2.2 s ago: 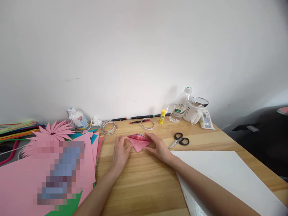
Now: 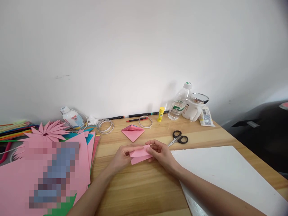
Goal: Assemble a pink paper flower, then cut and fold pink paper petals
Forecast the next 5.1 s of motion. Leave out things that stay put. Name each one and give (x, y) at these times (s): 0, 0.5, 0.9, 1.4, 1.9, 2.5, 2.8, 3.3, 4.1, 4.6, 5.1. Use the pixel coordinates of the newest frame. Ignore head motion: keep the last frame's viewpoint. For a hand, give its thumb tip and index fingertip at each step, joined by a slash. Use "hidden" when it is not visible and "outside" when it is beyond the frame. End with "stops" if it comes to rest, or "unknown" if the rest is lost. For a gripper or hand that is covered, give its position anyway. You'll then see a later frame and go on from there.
small pink paper square: (141, 155) (142, 159) (142, 159) (142, 161) (144, 158) (144, 158) (145, 158) (145, 158) (145, 156) (145, 169) (146, 158)
left hand: (140, 156)/(146, 149) (144, 155)/(146, 156) (144, 157)/(144, 157) (145, 160)/(144, 160) (147, 163)/(145, 164) (147, 164)/(144, 163) (147, 164)/(144, 163) (147, 164)/(144, 163) (153, 162)/(148, 164) (146, 157)/(145, 158) (146, 154)/(145, 155)
right hand: (148, 147)/(147, 145) (146, 151)/(147, 147) (147, 152)/(146, 147) (145, 156)/(145, 148) (146, 154)/(146, 147) (146, 154)/(146, 147) (148, 149)/(147, 146) (148, 149)/(147, 147) (147, 154)/(146, 148) (143, 163)/(144, 150) (146, 156)/(147, 151)

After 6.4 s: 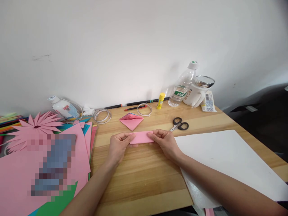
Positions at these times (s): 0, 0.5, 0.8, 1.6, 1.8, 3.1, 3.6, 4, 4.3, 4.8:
left hand: (137, 136)/(137, 135) (137, 135)/(137, 135) (137, 134)/(137, 135) (136, 135)/(137, 135) (138, 136)/(137, 135) (143, 141)/(141, 142) (142, 141)/(140, 140) (142, 140)/(140, 140) (141, 140)/(140, 140) (140, 138)/(139, 138)
right hand: (149, 134)/(149, 138) (149, 134)/(150, 138) (149, 134)/(150, 139) (149, 133)/(150, 139) (149, 134)/(151, 139) (144, 146)/(144, 139) (145, 141)/(147, 142) (145, 140)/(146, 142) (145, 140)/(145, 142) (149, 133)/(150, 138)

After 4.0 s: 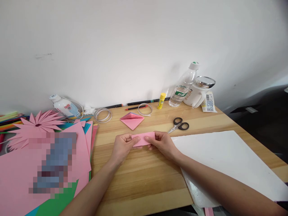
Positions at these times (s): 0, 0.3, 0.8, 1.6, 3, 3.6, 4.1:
small pink paper square: (143, 139) (143, 139) (143, 138) (142, 139) (134, 134) (140, 139) (142, 136)
left hand: (142, 139)/(141, 139) (142, 139)/(141, 140) (141, 138)/(140, 137) (145, 142)/(144, 139) (137, 137)/(135, 135) (140, 144)/(139, 141) (133, 139)/(130, 136)
right hand: (146, 139)/(147, 141) (146, 139)/(146, 141) (150, 133)/(151, 137) (149, 133)/(151, 138) (148, 134)/(148, 133) (143, 143)/(145, 141) (144, 140)/(146, 139)

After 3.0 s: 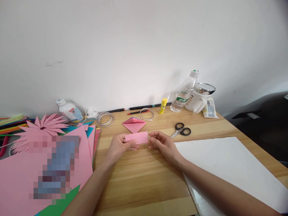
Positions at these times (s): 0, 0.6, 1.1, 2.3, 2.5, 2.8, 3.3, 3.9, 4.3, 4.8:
small pink paper square: (137, 139) (143, 143) (144, 141) (138, 141) (138, 141) (139, 144) (140, 143) (149, 155) (149, 155) (141, 146)
black-handled scissors: (180, 130) (180, 130) (180, 130) (176, 129) (168, 132) (155, 140) (153, 137) (157, 138) (157, 138) (157, 146)
left hand: (140, 142)/(137, 139) (143, 149)/(141, 145) (136, 143)/(133, 141) (137, 138)/(137, 140) (138, 138)/(137, 140) (138, 138)/(138, 141) (139, 139)/(139, 142) (149, 149)/(147, 151) (148, 148)/(147, 151) (139, 139)/(139, 143)
right hand: (151, 139)/(150, 137) (146, 148)/(148, 146) (147, 145)/(148, 144) (189, 132)/(182, 128) (179, 136)/(172, 134) (161, 145)/(158, 147) (155, 139)/(149, 132) (154, 143)/(150, 137) (154, 143)/(150, 138) (151, 154)/(147, 147)

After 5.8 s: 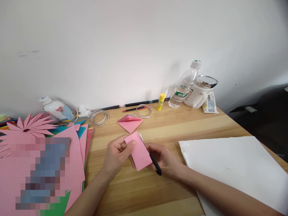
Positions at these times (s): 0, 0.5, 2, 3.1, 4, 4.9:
small pink paper square: (139, 151) (139, 152) (133, 143) (136, 146) (138, 145) (139, 149)
black-handled scissors: (152, 157) (152, 156) (153, 135) (169, 132) stops
left hand: (137, 144)/(136, 147) (138, 145)/(136, 147) (127, 133)/(131, 140) (136, 139)/(133, 138) (144, 149)/(142, 139) (144, 149)/(138, 129)
right hand: (144, 167)/(141, 159) (145, 167)/(145, 160) (150, 140)/(149, 131) (140, 149)/(141, 146) (142, 154)/(143, 149) (142, 157)/(143, 151)

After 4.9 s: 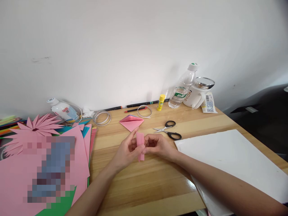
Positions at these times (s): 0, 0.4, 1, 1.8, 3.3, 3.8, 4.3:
small pink paper square: (140, 146) (138, 140) (137, 140) (142, 142) stops
left hand: (145, 146)/(139, 128) (135, 137)/(132, 124) (136, 139)/(139, 136) (142, 146)/(144, 136) (137, 138)/(138, 137) stops
right hand: (144, 153)/(144, 148) (143, 144)/(146, 144) (144, 139)/(149, 143) (145, 137)/(144, 132) (143, 144)/(142, 139) (143, 143)/(144, 141) (143, 143)/(144, 141)

